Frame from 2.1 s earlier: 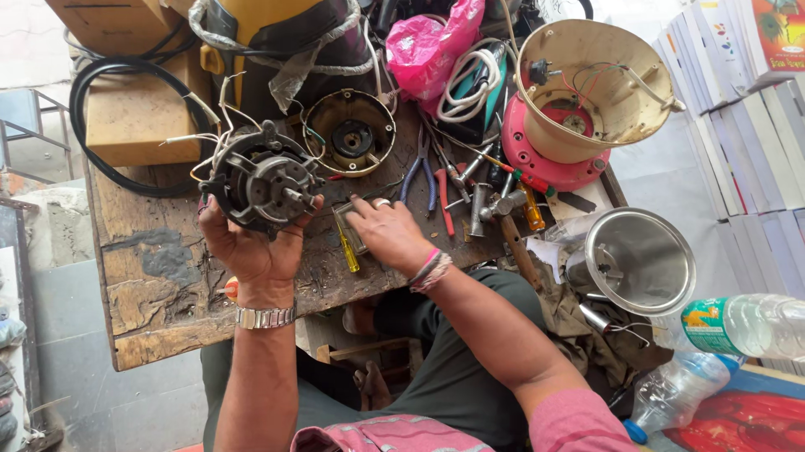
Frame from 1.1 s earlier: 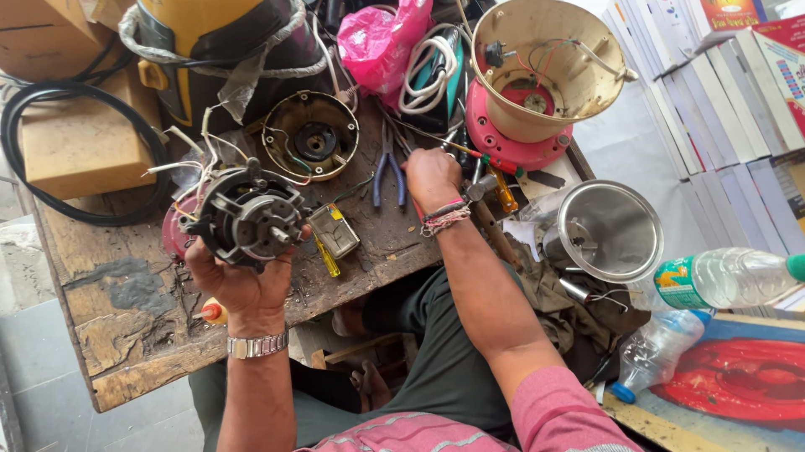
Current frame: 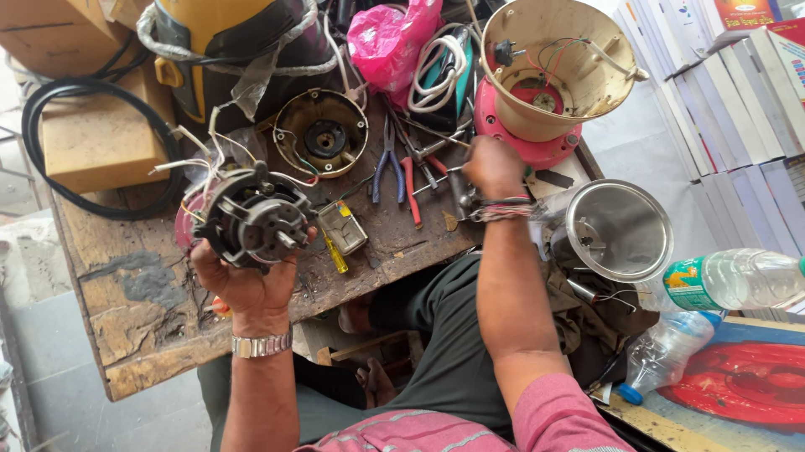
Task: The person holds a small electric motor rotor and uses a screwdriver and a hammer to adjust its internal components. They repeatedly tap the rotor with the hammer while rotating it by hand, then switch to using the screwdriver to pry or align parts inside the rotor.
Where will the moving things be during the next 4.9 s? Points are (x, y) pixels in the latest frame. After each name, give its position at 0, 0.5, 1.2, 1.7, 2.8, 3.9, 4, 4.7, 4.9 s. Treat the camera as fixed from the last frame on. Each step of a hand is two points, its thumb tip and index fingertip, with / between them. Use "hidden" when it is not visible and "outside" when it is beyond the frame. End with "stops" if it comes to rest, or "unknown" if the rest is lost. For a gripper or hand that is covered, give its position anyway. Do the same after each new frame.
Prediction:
small electric motor with loose wires: (255, 220) (165, 215) (127, 225) (129, 223) (229, 234) (236, 232) (233, 230) (242, 225) (247, 220)
left hand: (203, 242)/(236, 200) (110, 259)/(143, 203) (57, 281)/(100, 214) (60, 276)/(105, 213) (174, 260)/(207, 220) (170, 251)/(212, 206) (172, 249)/(215, 204) (179, 243)/(225, 200) (185, 235)/(232, 195)
right hand: (461, 173)/(469, 160) (398, 194)/(394, 167) (374, 229)/(349, 213) (367, 238)/(360, 230) (503, 201)/(513, 185) (487, 220)/(493, 182) (490, 214)/(492, 180) (498, 207)/(499, 195) (511, 201)/(509, 194)

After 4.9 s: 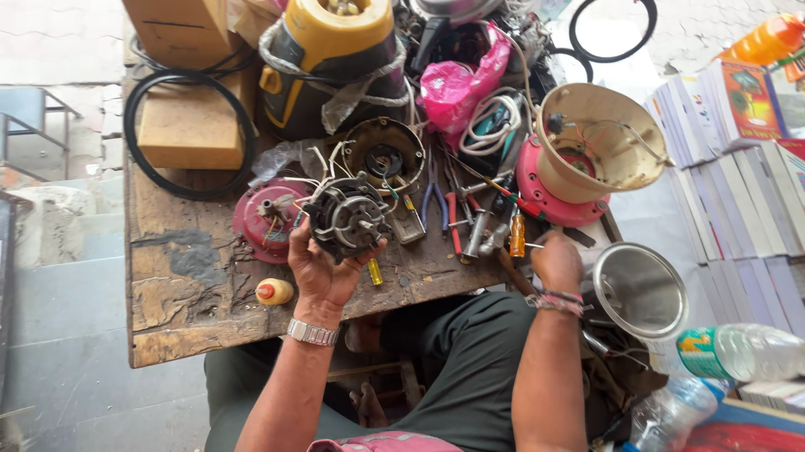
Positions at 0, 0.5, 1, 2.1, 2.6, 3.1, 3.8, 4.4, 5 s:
small electric motor with loose wires: (347, 218) (375, 219) (392, 206) (395, 200) (398, 199) (401, 188) (407, 186) (423, 185) (418, 169)
silver T-handle socket wrench: (535, 246) (535, 184) (459, 184) (460, 185) (461, 180) (461, 168) (481, 165) (490, 170) (479, 160)
left hand: (304, 219)/(336, 196) (337, 218)/(363, 198) (358, 210)/(376, 188) (361, 201)/(369, 175) (367, 198)/(365, 172) (369, 190)/(370, 173) (375, 182)/(391, 161) (391, 176)/(398, 154) (387, 162)/(396, 143)
right hand: (540, 249)/(538, 243) (543, 196)/(553, 177) (474, 180)/(475, 177) (485, 178)/(487, 139) (464, 218)/(472, 199) (469, 221)/(472, 216) (531, 193)/(510, 193) (498, 185)/(494, 168) (506, 166)/(496, 163)

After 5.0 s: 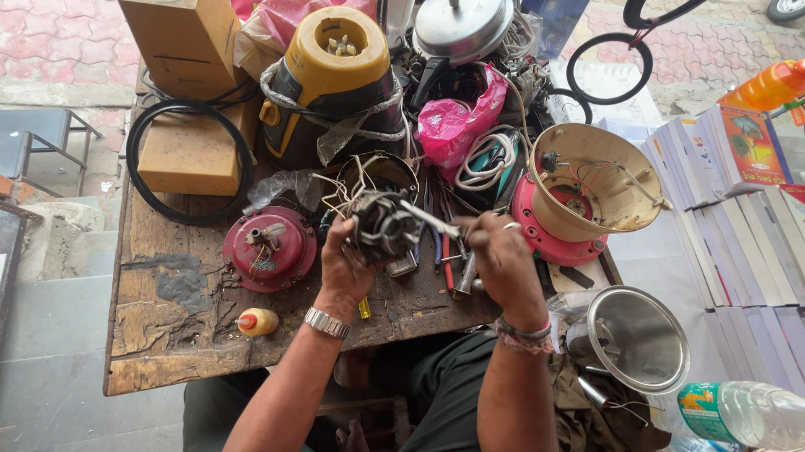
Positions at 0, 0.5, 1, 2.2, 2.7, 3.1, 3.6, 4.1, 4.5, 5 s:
small electric motor with loose wires: (384, 227) (382, 216) (380, 216) (386, 225) (381, 220) (377, 218) (381, 212) (379, 208) (376, 214) (379, 218)
silver T-handle socket wrench: (438, 223) (432, 205) (435, 204) (449, 227) (445, 225) (444, 223) (439, 210) (437, 197) (433, 216) (444, 208)
left hand: (351, 221)/(365, 200) (346, 213)/(357, 191) (345, 213)/(350, 190) (353, 217)/(354, 190) (349, 216)/(352, 191) (346, 214)/(339, 189) (346, 212)/(346, 189) (345, 209)/(337, 185) (346, 209)/(347, 186) (345, 209)/(353, 184)
right hand: (462, 232)/(456, 226) (456, 228)/(455, 232) (460, 239)/(446, 237) (474, 219)/(472, 213) (468, 212)/(481, 205) (467, 215)/(474, 207) (457, 221)/(463, 228) (447, 242)/(445, 246) (453, 225)/(462, 234) (449, 218)/(457, 195)

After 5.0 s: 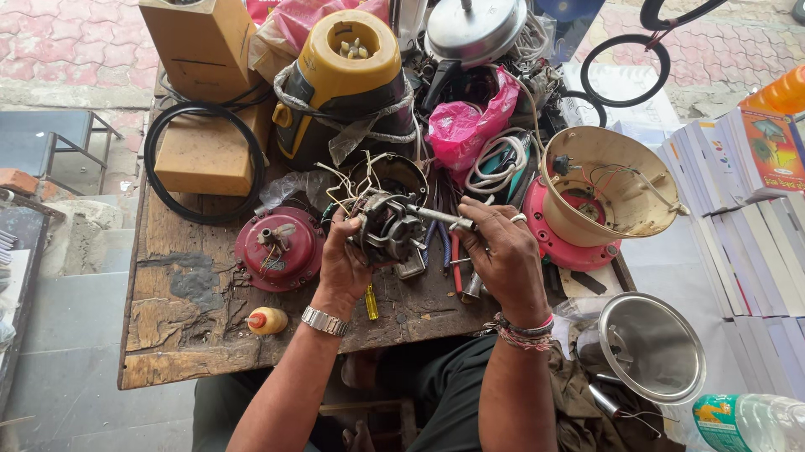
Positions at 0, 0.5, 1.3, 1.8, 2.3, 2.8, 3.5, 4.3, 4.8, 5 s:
small electric motor with loose wires: (387, 227) (380, 216) (382, 217) (382, 218) (383, 227) (379, 214) (380, 212) (390, 201) stops
silver T-handle socket wrench: (450, 220) (445, 214) (435, 213) (434, 216) (433, 221) (465, 212) (466, 208) (442, 236) stops
left hand: (355, 218)/(363, 193) (351, 221)/(339, 186) (347, 214)/(352, 191) (349, 216)/(354, 191) (353, 226)/(340, 197) (346, 217)/(334, 192) (343, 211)/(344, 188) (355, 198)/(359, 192) (356, 199)/(353, 195) (355, 199)/(350, 195)
right hand: (455, 229)/(462, 207) (466, 216)/(458, 203) (450, 235)/(443, 206) (439, 237)/(440, 202) (443, 221)/(440, 235) (483, 214)/(477, 206) (507, 218)/(481, 210) (465, 247)/(451, 233) (445, 245)/(440, 233) (447, 249)/(439, 235)

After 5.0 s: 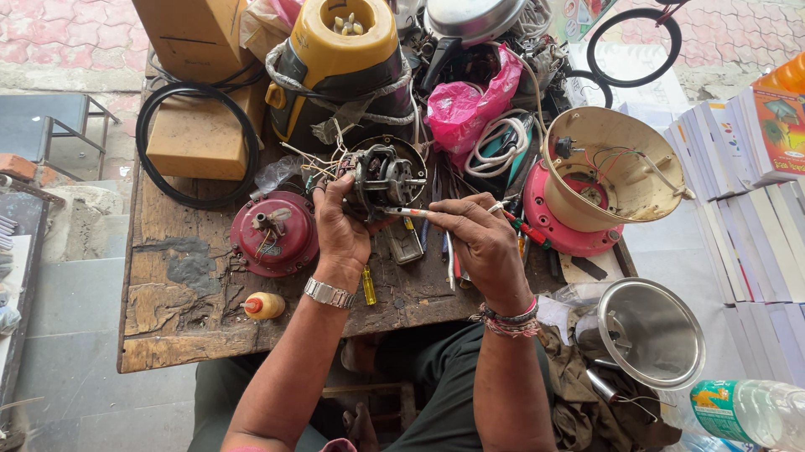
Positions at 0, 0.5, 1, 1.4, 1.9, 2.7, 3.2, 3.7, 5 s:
small electric motor with loose wires: (380, 180) (375, 177) (363, 174) (373, 177) (377, 180) (366, 175) (363, 171) (363, 178) (379, 182)
silver T-handle socket wrench: (428, 213) (420, 208) (429, 216) (427, 210) (422, 214) (420, 225) (420, 207) (422, 213) (430, 231)
left hand: (346, 177)/(342, 173) (339, 174)/(332, 171) (319, 173)/(348, 161) (332, 176)/(356, 167) (340, 181)/(330, 166) (329, 182)/(308, 164) (328, 175)/(297, 164) (331, 179)/(304, 163) (347, 180)/(322, 165)
right hand: (438, 226)/(429, 212) (443, 221)/(426, 202) (449, 221)/(448, 206) (438, 220)/(444, 204) (436, 227)/(426, 213) (450, 209)/(463, 168) (454, 240)/(438, 237) (486, 235)/(453, 229) (504, 217)/(468, 224)

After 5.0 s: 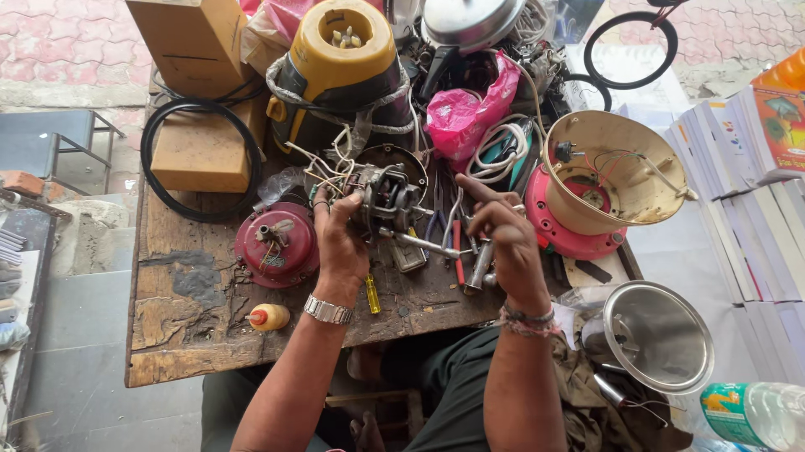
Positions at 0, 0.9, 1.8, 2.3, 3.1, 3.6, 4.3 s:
small electric motor with loose wires: (384, 197) (375, 190) (376, 188) (374, 181) (383, 198) (371, 194) (372, 191)
silver T-handle socket wrench: (435, 247) (431, 230) (432, 225) (428, 223) (437, 238) (430, 218) (419, 216)
left hand: (352, 197)/(327, 181) (353, 193)/(321, 174) (348, 188)/(318, 180) (340, 183)/(331, 175) (358, 194)/(330, 175) (350, 193)/(310, 181) (345, 193)/(318, 181)
right hand: (509, 233)/(473, 238) (506, 240)/(473, 269) (463, 249)/(459, 252) (472, 237)/(457, 223) (475, 233)/(468, 221) (460, 247)/(462, 238) (446, 250)/(443, 232)

